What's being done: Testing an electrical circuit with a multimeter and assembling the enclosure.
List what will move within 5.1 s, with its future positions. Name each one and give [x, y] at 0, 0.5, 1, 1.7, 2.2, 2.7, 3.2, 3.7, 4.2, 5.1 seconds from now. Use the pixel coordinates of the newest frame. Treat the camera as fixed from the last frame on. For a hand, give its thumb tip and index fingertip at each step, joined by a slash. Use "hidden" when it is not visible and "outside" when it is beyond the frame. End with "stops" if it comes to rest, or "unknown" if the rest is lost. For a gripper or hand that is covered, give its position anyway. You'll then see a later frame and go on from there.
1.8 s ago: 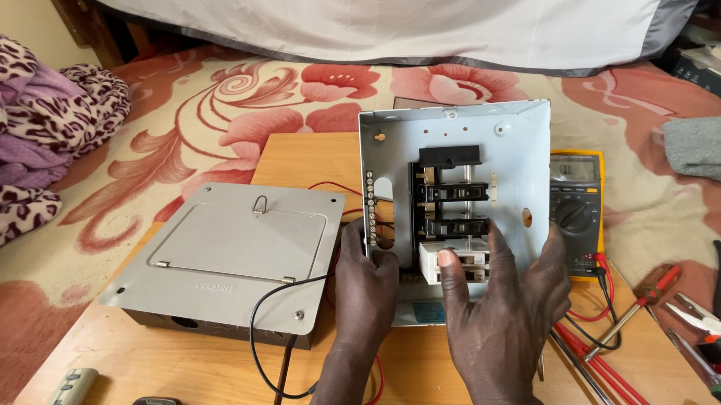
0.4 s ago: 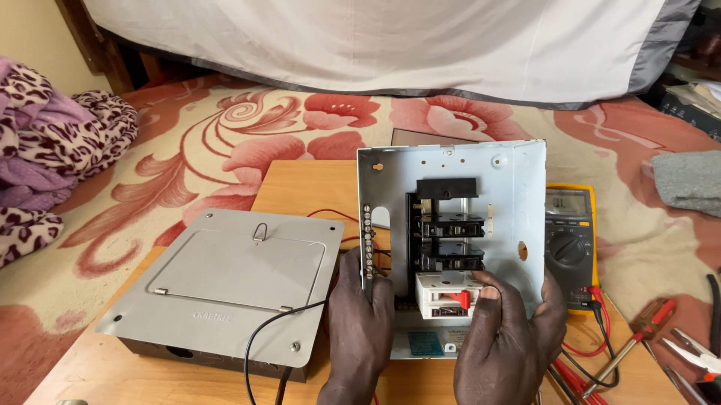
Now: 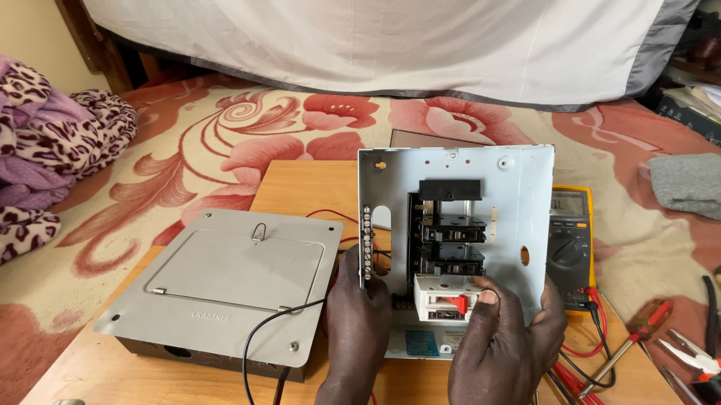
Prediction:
open light-blue breaker box: [453, 250] [452, 250] [445, 247] [440, 247] [440, 248] [439, 248] [437, 251] [436, 257] [445, 267] [458, 255]
black multimeter test lead: [246, 349] [246, 349] [246, 349] [246, 349] [246, 349] [246, 349] [246, 349] [246, 349] [246, 349] [246, 371]
left hand: [366, 286]/[378, 272] [366, 284]/[376, 265] [370, 282]/[378, 274] [372, 286]/[379, 271] [374, 293]/[379, 279] [375, 293]/[381, 277] [383, 288]/[379, 287] [378, 280]/[384, 282] [378, 293]/[401, 254] [381, 347]/[369, 335]
right hand: [488, 301]/[474, 284] [485, 301]/[475, 283] [484, 289]/[473, 274] [430, 291]/[479, 279] [437, 287]/[461, 284] [437, 288]/[461, 280] [413, 289]/[454, 257] [412, 282]/[450, 258] [408, 297]/[458, 264] [419, 294]/[461, 265]

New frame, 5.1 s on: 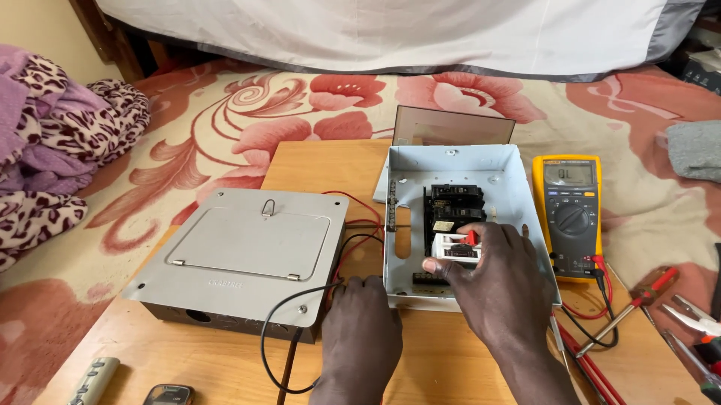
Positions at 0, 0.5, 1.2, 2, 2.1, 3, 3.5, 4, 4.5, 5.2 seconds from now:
open light-blue breaker box: [464, 225] [455, 225] [452, 228] [446, 229] [446, 236] [446, 236] [446, 236] [446, 236] [446, 236] [464, 241]
grey-lidded black metal enclosure: [244, 255] [244, 255] [244, 255] [244, 255] [244, 255] [242, 259] [236, 260] [210, 281] [210, 262] [280, 248]
black multimeter test lead: [264, 334] [265, 338] [265, 339] [260, 348] [244, 361] [262, 320] outside stops
left hand: [390, 314]/[378, 303] [374, 318]/[373, 315] [394, 299]/[379, 296] [403, 301]/[383, 295] [392, 283]/[398, 277] [237, 290]/[235, 320] [233, 285]/[243, 326] [184, 300]/[197, 354] [167, 297]/[164, 333] [236, 283]/[241, 261]
right hand: [425, 262]/[466, 234] [421, 262]/[458, 236] [418, 250]/[453, 227] [458, 240]/[458, 225] [447, 242]/[442, 229] [336, 280]/[351, 308] [302, 293]/[311, 325] [296, 282]/[283, 282] [292, 280]/[300, 246] [455, 267]/[463, 293]

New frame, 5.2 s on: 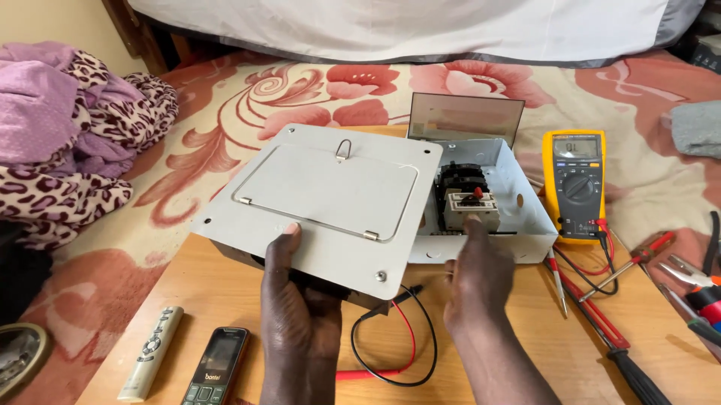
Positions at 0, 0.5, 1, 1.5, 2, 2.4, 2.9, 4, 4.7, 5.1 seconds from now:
open light-blue breaker box: [479, 200] [487, 200] [434, 254] [332, 227] [321, 234] [306, 217] [318, 200] stops
grey-lidded black metal enclosure: [323, 206] [341, 175] [420, 136] [454, 161] [430, 157] [433, 154] [414, 155] [439, 178] [455, 190] [454, 191]
red multimeter test lead: [411, 349] [411, 349] [411, 349] [411, 349] [411, 349] [411, 349] [411, 349] [411, 349] [438, 292] [430, 297]
black multimeter test lead: [394, 382] [394, 382] [394, 382] [394, 382] [394, 382] [394, 382] [394, 382] [394, 382] [352, 264] [322, 278]
left hand: [296, 228]/[293, 216] [318, 212]/[312, 195] [389, 181]/[368, 151] [414, 203]/[390, 176] [398, 198]/[380, 175] [396, 197]/[383, 190] [384, 193]/[373, 176] [428, 199]/[409, 181] [397, 256]/[412, 254] [377, 274]/[380, 273]
right hand: [471, 224]/[478, 245] [479, 222]/[520, 246] [465, 221]/[471, 211] [430, 215]/[438, 196] [438, 226]/[437, 216] [453, 246]/[449, 240] [409, 260]/[408, 259] [550, 180]/[503, 193] [525, 194]/[518, 187] [526, 193]/[520, 191]

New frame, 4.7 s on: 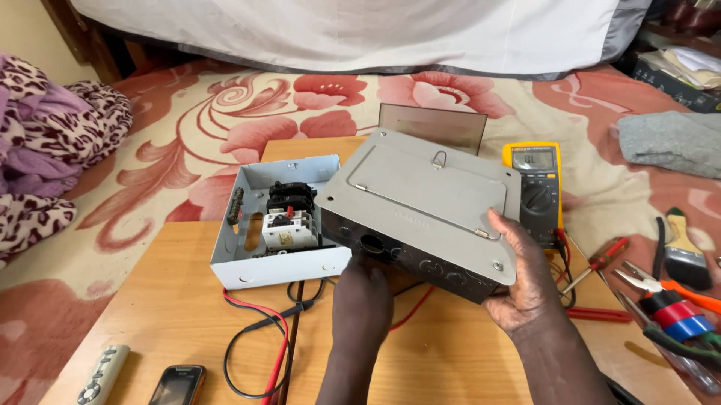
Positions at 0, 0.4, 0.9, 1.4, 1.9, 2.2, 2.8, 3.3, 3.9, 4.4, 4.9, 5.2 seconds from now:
open light-blue breaker box: [282, 222] [282, 222] [282, 222] [282, 222] [282, 222] [282, 222] [282, 222] [282, 222] [282, 222] [281, 222] [275, 220] [260, 213]
grey-lidded black metal enclosure: [422, 208] [421, 209] [425, 205] [425, 210] [424, 207] [423, 200] [449, 196] [444, 205] [440, 205] [441, 198] [429, 203] [424, 212]
red multimeter test lead: [408, 315] [401, 319] [393, 326] [386, 380] [393, 350] [397, 353] [405, 327] [423, 372] [409, 362] [396, 342] stops
black multimeter test lead: [315, 295] [284, 309] [382, 318] [390, 313] [378, 289] [382, 287] [404, 294] [395, 381] [399, 297] [375, 287] stops
left hand: [367, 278]/[382, 275] [346, 296]/[350, 295] [344, 299]/[330, 289] [362, 313]/[348, 304] [334, 304]/[371, 262] [349, 302]/[359, 302] [385, 299]/[380, 277] [379, 355]/[377, 376] [377, 292]/[363, 285] [323, 276]/[312, 255] [288, 276]/[307, 267] [268, 260]/[281, 246]
right hand: [489, 212]/[483, 204] [491, 211]/[485, 208] [495, 206]/[493, 191] [492, 209]/[486, 208] [492, 208]/[491, 199] [495, 202]/[491, 189] [502, 203]/[500, 185] [505, 206]/[498, 192] [500, 207]/[496, 194] [504, 200]/[495, 189] [491, 204]/[488, 187] [486, 210]/[481, 202]

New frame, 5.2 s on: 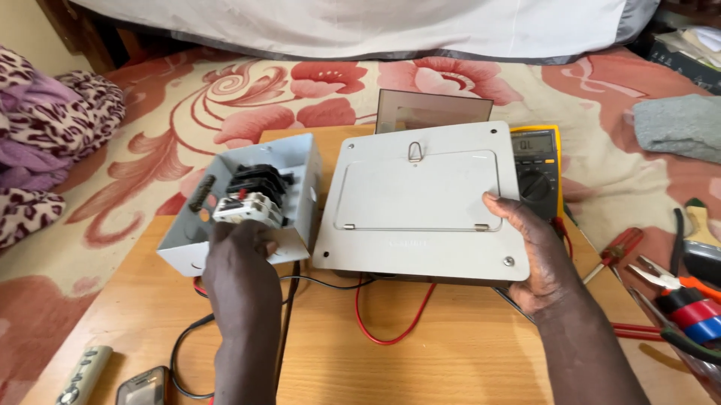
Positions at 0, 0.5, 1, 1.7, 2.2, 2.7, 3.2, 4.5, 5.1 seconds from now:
open light-blue breaker box: [246, 205] [211, 218] stops
grey-lidded black metal enclosure: [421, 202] [414, 206] [423, 204] [414, 201] [392, 220] [397, 221] [396, 202] [388, 210] [396, 220]
red multimeter test lead: [385, 342] [385, 342] [382, 339] [428, 378] [410, 351] stops
black multimeter test lead: [338, 285] [338, 285] [341, 284] [340, 291] [315, 317] stops
left hand: [256, 254]/[270, 239] [243, 246]/[246, 242] [307, 284]/[322, 249] [414, 360]/[412, 363] [414, 260]/[408, 274] [332, 235]/[293, 246] [318, 214]/[322, 208] [308, 231]/[310, 249] [321, 261]/[311, 273]
right hand: [489, 201]/[484, 192] [472, 199]/[469, 200] [485, 197]/[484, 187] [478, 196]/[476, 184] [474, 234]/[452, 215] [467, 207]/[464, 204] [495, 191]/[476, 181] [445, 226]/[451, 253] [463, 237]/[463, 250]

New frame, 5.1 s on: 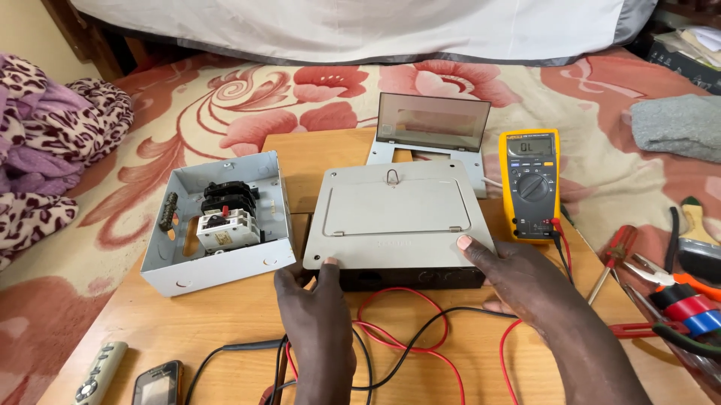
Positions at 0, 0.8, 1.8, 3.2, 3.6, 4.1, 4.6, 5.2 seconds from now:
red-handled screwdriver: [608, 268] [608, 268] [608, 268] [608, 268] [608, 268] [619, 252] [626, 257] [603, 151]
left hand: [326, 260]/[317, 271] [388, 260]/[376, 249] [435, 268]/[414, 253] [481, 277]/[489, 261] [492, 278]/[489, 263] [493, 280]/[489, 262] [497, 280]/[488, 262] [499, 284]/[487, 259]
right hand: [462, 235]/[462, 249] [531, 239]/[527, 255] [480, 242]/[482, 238] [529, 235]/[524, 238] [584, 278]/[599, 275] [588, 279]/[613, 290] [609, 247]/[633, 270] [544, 189]/[556, 185]

